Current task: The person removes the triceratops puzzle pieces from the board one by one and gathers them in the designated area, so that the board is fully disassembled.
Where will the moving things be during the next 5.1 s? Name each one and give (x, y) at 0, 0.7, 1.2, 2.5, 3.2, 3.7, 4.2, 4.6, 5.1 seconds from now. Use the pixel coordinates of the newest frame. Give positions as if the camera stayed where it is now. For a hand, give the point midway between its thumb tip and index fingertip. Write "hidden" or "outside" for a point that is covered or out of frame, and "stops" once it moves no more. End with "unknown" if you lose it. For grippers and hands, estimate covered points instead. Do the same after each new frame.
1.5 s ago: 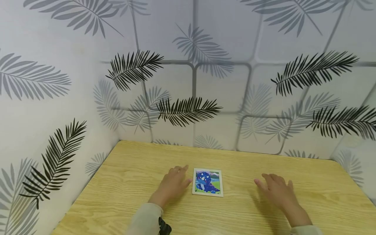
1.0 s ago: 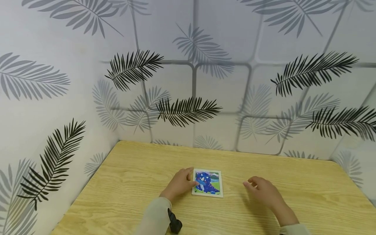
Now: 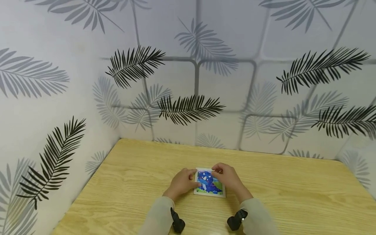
blue and lilac corner puzzle piece: (201, 174) (201, 174) (201, 174) (202, 173) (201, 173) (201, 173) (211, 170) (228, 171) (235, 174)
right hand: (211, 167) (202, 168) (201, 170) (200, 168) (201, 169) (203, 166) (211, 162) (226, 163) (234, 166)

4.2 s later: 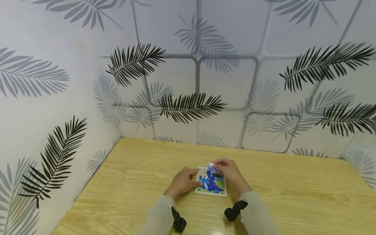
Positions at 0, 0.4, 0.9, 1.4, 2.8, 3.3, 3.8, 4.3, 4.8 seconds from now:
blue and lilac corner puzzle piece: (212, 168) (230, 169) (237, 172) (237, 173) hidden (238, 173) stops
right hand: (213, 161) (228, 162) (236, 165) (237, 165) (222, 161) (208, 168) (206, 170) (206, 170) (211, 166)

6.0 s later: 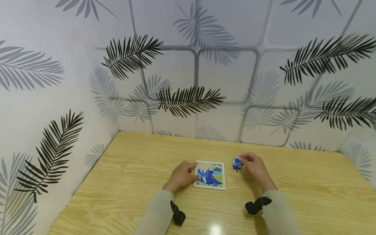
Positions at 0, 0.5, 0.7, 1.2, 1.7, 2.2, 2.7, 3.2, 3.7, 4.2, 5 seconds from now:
dark blue edge puzzle piece with white horn: (238, 162) (248, 165) stops
right hand: (237, 155) (246, 158) (246, 158) (246, 160) (246, 160) (246, 158) (236, 156) (219, 162) stops

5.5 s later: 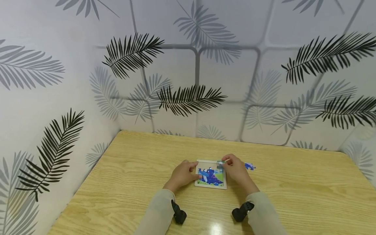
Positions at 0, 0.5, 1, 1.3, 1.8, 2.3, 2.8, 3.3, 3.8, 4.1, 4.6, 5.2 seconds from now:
corner puzzle piece with mountain and lake: (220, 164) (234, 161) (252, 161) (260, 167) (262, 168) stops
right hand: (221, 159) (234, 156) (250, 156) (258, 160) (259, 162) (260, 163) (260, 162) (249, 159) (217, 160) (209, 163) (205, 167) (205, 167)

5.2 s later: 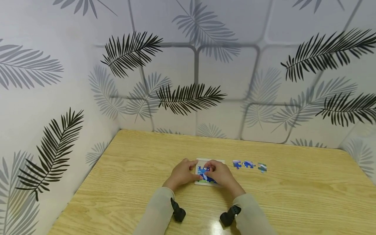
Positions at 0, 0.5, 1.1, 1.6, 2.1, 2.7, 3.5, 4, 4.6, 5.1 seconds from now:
light blue edge puzzle piece with snout: (201, 171) (202, 170) (203, 170) (220, 166) (238, 169) (239, 173) stops
right hand: (204, 166) (205, 164) (207, 162) (222, 159) (238, 163) (239, 165) (239, 164) (236, 163) (221, 163) (212, 163)

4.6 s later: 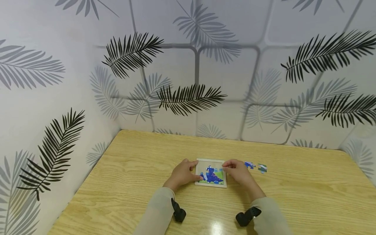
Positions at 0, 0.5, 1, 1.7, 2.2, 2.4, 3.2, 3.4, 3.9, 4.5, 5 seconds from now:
dark blue cross-shaped puzzle piece: (210, 172) (210, 172) (210, 172) (210, 171) (211, 170) (211, 170) (222, 169) (228, 170) (246, 172) (252, 176) (251, 176)
right hand: (222, 163) (212, 164) (210, 165) (210, 166) (212, 164) (212, 164) (223, 163) (228, 163) (244, 165) (249, 168) (250, 168)

